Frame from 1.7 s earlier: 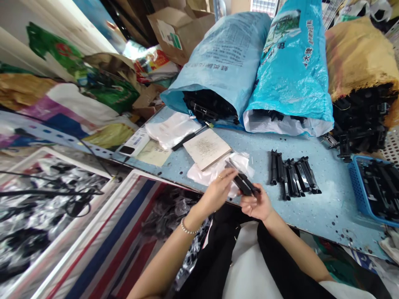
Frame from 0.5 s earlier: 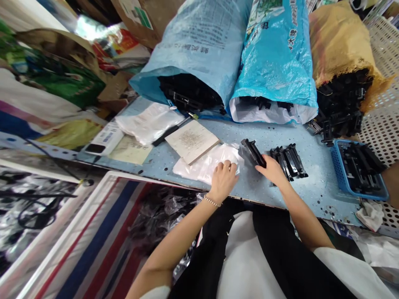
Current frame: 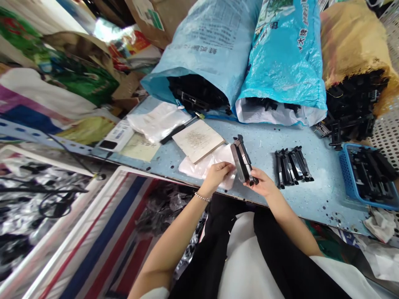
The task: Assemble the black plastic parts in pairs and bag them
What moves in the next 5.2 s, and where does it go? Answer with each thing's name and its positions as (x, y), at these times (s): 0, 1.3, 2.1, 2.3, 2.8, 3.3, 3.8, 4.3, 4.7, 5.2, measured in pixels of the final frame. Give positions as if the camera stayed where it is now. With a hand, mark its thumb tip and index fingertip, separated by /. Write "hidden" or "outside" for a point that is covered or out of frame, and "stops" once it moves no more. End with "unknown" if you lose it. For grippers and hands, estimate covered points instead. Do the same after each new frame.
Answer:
pair of black plastic parts: (243, 161) (243, 165) (257, 164) (245, 184) (229, 182) hidden hidden hidden hidden hidden
clear plastic bag: (227, 169) (227, 170) (229, 166) (229, 168) (227, 179) hidden hidden hidden hidden hidden
pair of black plastic parts: (282, 168) (282, 168) (282, 168) (282, 168) (282, 168) (272, 175) (262, 166) (241, 147) (244, 177) (223, 171)
left hand: (234, 165)/(233, 169) (234, 171)/(230, 172) (224, 167)/(229, 164) (223, 172)/(232, 160) (213, 210)/(223, 194) (195, 215)/(193, 220) (229, 165)/(227, 169) (219, 165)/(222, 165) (216, 163)/(223, 155) (225, 203)/(235, 191)
right hand: (250, 173)/(245, 171) (250, 175)/(248, 174) (261, 178)/(255, 176) (255, 187)/(245, 191) (249, 197)/(243, 183) (280, 182)/(282, 181) (265, 175)/(264, 177) (240, 155)/(241, 155) (249, 183)/(244, 186) (240, 193)/(235, 185)

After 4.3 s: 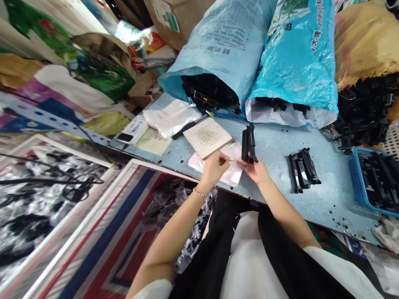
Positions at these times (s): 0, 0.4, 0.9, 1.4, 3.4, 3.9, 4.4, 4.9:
pair of black plastic parts: (249, 145) (251, 174) (232, 166) hidden hidden hidden hidden hidden
pair of black plastic parts: (297, 172) (297, 172) (297, 172) (295, 170) (186, 199) hidden hidden hidden
pair of black plastic parts: (310, 167) (310, 167) (310, 167) (310, 167) (310, 167) (290, 166) (298, 162) (250, 178)
left hand: (227, 161)/(230, 161) (224, 159)/(231, 152) (232, 198)/(242, 187) (203, 196)/(196, 205) (190, 221)/(199, 211) (221, 181)/(219, 184) (233, 166)/(229, 169) (229, 163)/(228, 167)
right hand: (248, 153)/(249, 153) (255, 180)/(250, 183) (246, 189)/(242, 182) (297, 181)/(297, 180) (289, 170)/(286, 164) (301, 171)/(292, 164) (299, 168)/(304, 166) (254, 185)/(253, 185)

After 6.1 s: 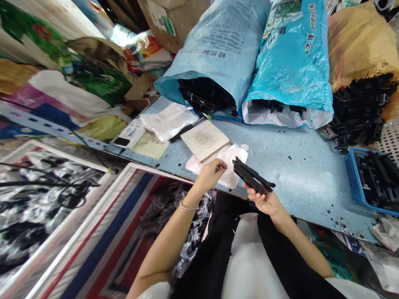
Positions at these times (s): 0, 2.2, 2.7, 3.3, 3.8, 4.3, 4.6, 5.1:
bunch of black plastic parts: hidden hidden hidden (288, 117) (295, 145) (277, 177) (274, 174) (258, 163)
left hand: (224, 169)/(227, 167) (260, 131)/(262, 123) unknown
right hand: (254, 184)/(245, 185) (293, 116)/(294, 114) unknown

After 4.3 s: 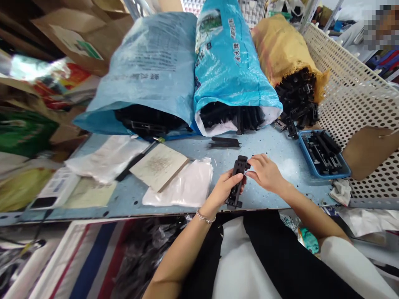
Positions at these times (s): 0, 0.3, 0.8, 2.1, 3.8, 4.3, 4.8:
bunch of black plastic parts: (237, 181) (233, 180) (218, 172) (234, 187) (254, 189) stops
black plastic part: (225, 143) (225, 143) (225, 143) (222, 169) (234, 182) stops
pair of black plastic parts: hidden hidden hidden hidden hidden (221, 178) (233, 185)
right hand: (249, 172)/(250, 167) (244, 169)/(244, 178) (233, 183)/(237, 192) (231, 184)/(234, 181) (231, 166)/(235, 174) (237, 147)/(239, 151) (257, 123)/(256, 129)

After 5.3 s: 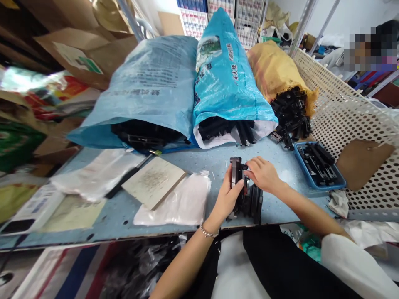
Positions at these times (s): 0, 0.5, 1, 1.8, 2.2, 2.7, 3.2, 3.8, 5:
bunch of black plastic parts: (256, 203) (256, 203) (256, 203) (256, 203) (256, 203) (256, 203) (264, 189) (270, 186) (270, 186)
bunch of black plastic parts: (237, 179) (218, 182) (214, 189) hidden hidden hidden hidden hidden hidden
pair of black plastic parts: hidden hidden hidden (229, 177) (232, 183) (219, 191) (223, 196) (223, 194) (203, 178)
clear plastic bag: hidden hidden hidden hidden hidden hidden hidden (193, 194) (187, 202)
left hand: (241, 180)/(232, 166) (224, 177)/(219, 167) (217, 183)/(213, 176) (235, 171)/(225, 157) (236, 184)/(225, 168) (226, 193)/(214, 179) (223, 192)/(215, 182) (210, 202)/(204, 195) (181, 203)/(188, 201)
right hand: (245, 172)/(247, 169) (231, 186)/(238, 191) (227, 191)/(232, 189) (235, 179)/(238, 177) (239, 168)/(240, 181) (230, 212)/(235, 216) (266, 187)/(263, 179) (226, 208)/(226, 200) (205, 184)/(203, 186)

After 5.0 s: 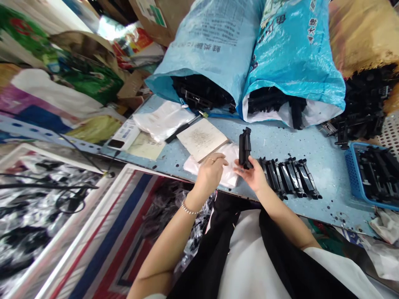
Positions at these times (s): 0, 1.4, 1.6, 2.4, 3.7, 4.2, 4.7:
pair of black plastic parts: (268, 173) (268, 175) (263, 176) (253, 147) (244, 171) (215, 191) hidden
clear plastic bag: hidden hidden hidden (232, 165) (228, 162) (215, 189) hidden
right hand: (246, 154)/(242, 157) (273, 186)/(276, 179) (271, 186)/(273, 174) (252, 156)/(254, 161) (247, 178)/(240, 183) (247, 204)/(240, 190) (285, 187)/(290, 183)

